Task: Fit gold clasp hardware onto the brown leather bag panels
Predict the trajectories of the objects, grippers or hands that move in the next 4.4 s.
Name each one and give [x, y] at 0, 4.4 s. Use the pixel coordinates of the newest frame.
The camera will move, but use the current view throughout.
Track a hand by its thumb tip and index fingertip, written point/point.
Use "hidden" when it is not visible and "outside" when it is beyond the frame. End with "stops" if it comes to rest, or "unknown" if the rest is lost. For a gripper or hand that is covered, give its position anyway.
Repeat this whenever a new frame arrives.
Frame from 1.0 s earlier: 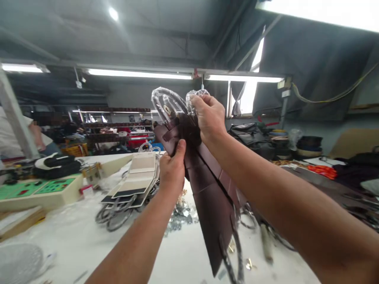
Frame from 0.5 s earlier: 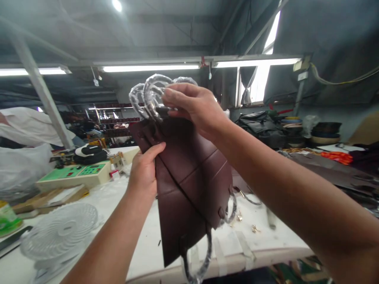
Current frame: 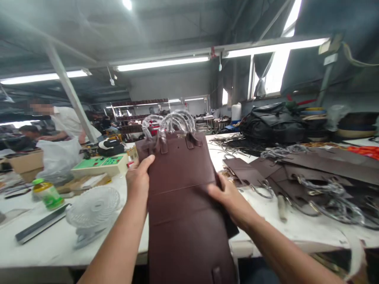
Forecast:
stack of brown leather bag panels: [182, 201] [194, 186]
left hand: [154, 156]/[151, 153] [175, 168]/[172, 160]

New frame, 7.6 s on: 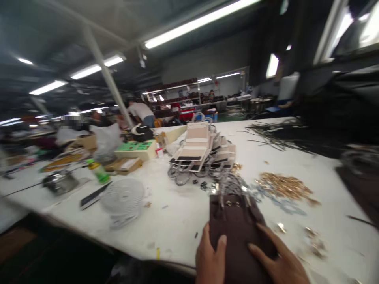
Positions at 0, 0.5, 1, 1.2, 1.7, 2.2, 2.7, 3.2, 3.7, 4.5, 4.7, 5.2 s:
stack of brown leather bag panels: [240, 248] [249, 251] [245, 250] [244, 260] stops
gold twist-lock clasp: hidden [355, 266] [328, 255] [263, 233] [242, 235] [246, 238] [251, 243] [253, 245] [250, 238] [244, 235] [244, 238] [253, 231]
left hand: [220, 239]/[211, 223] [239, 248]/[240, 223] [244, 257]/[247, 239] [256, 255]/[256, 238] [244, 241]/[245, 231] [248, 247]/[247, 241] [251, 251]/[251, 247] [253, 254]/[255, 250] [248, 245]/[250, 240] [220, 220]/[216, 203] [220, 224]/[218, 208] [235, 230]/[234, 223]
right hand: [253, 242]/[257, 224] [286, 259]/[283, 240] [325, 261]/[326, 256] [265, 242]/[268, 236] [247, 244]/[247, 246] [252, 248]/[253, 251] [257, 251]/[259, 256] [259, 242]/[260, 257] [253, 249]/[247, 243] [247, 238]/[247, 241] [246, 240]/[247, 244] [256, 235]/[253, 235]

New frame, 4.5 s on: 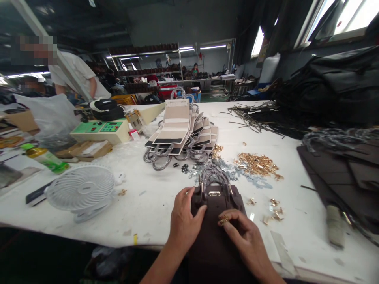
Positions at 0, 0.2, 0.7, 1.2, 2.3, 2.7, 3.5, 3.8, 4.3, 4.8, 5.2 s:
stack of brown leather bag panels: [217, 237] [217, 239] [219, 239] [224, 239] [223, 238] [222, 240] [212, 207] [215, 218] [222, 241] stops
gold twist-lock clasp: [223, 222] [223, 225] [232, 216] [228, 209] [221, 208] [221, 208] hidden hidden hidden hidden hidden
left hand: [200, 206]/[196, 190] [199, 210]/[198, 194] [214, 218]/[213, 208] [207, 212]/[215, 209] [206, 208]/[215, 208] [206, 207]/[215, 207] [203, 219]/[214, 214] unknown
right hand: [225, 222]/[224, 224] [224, 224]/[224, 226] [233, 218]/[230, 217] [234, 213]/[229, 209] [226, 210]/[224, 213] [228, 211]/[224, 213] unknown

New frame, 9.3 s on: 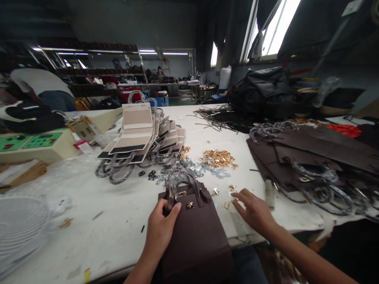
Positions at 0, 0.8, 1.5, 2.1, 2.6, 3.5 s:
stack of brown leather bag panels: [194, 237] [193, 235] [188, 240] [187, 248] [186, 250] [189, 248]
small gold strap fitting: [232, 194] [213, 196] [172, 211] [178, 213] [180, 212] hidden
left hand: [180, 203]/[171, 213] [162, 207]/[166, 203] [158, 210]/[164, 207] [157, 216]/[163, 208] [161, 219]/[167, 210] [166, 219]/[171, 211]
right hand: [235, 202]/[231, 197] [216, 199]/[214, 195] [171, 214]/[174, 215] [171, 220]/[178, 225] [172, 220]/[178, 226] [173, 219]/[173, 220]

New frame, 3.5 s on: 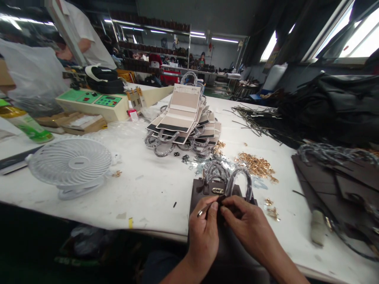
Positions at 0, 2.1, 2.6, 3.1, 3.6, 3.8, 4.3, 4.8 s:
stack of brown leather bag panels: [224, 238] [225, 223] [225, 223] [225, 223] [225, 223] [225, 223] [218, 231] [227, 232]
handful of gold hardware pieces: [256, 166] [277, 185] [283, 203] stops
small gold strap fitting: hidden hidden hidden [307, 221] [255, 221] [248, 217] [247, 214] hidden
right hand: [222, 207]/[220, 207] [278, 179]/[275, 175] [312, 218]/[306, 212] [311, 230]/[303, 220] [262, 225]/[254, 216] [253, 221]/[252, 226] [250, 222]/[251, 226] [253, 212]/[249, 210]

